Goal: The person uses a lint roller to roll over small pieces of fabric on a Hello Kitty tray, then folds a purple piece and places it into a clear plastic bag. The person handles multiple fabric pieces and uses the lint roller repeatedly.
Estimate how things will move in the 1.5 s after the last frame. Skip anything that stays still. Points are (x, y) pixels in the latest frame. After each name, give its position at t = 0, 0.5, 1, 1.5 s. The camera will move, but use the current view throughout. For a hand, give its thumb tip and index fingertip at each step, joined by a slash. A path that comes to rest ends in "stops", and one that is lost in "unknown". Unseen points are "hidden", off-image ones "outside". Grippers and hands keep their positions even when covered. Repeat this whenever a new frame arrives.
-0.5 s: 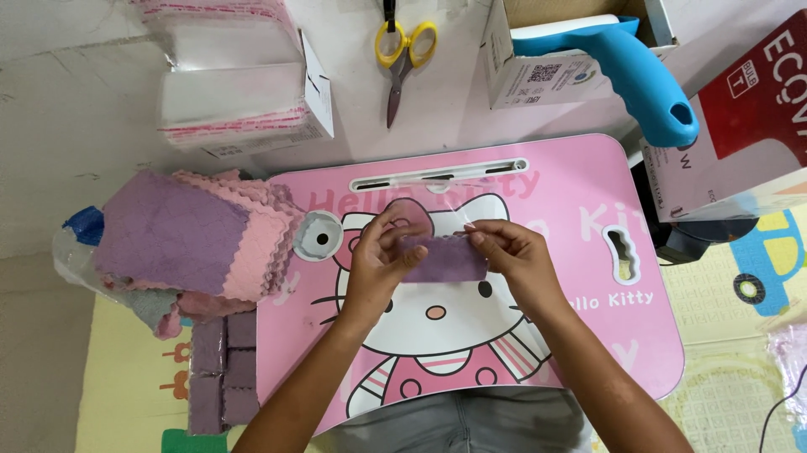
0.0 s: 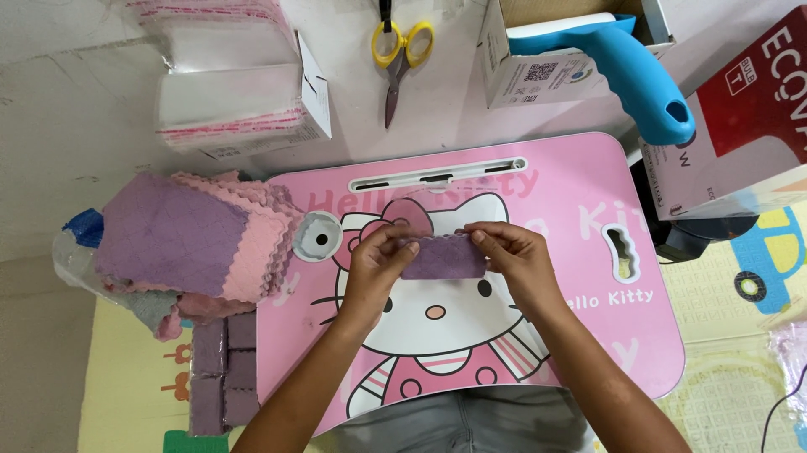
left hand: (418, 243)/(420, 228) (408, 242)/(413, 227) (401, 258)/(401, 251) (361, 252)/(364, 225)
right hand: (475, 235)/(465, 226) (482, 233)/(476, 219) (478, 244)/(474, 236) (483, 248)/(477, 259)

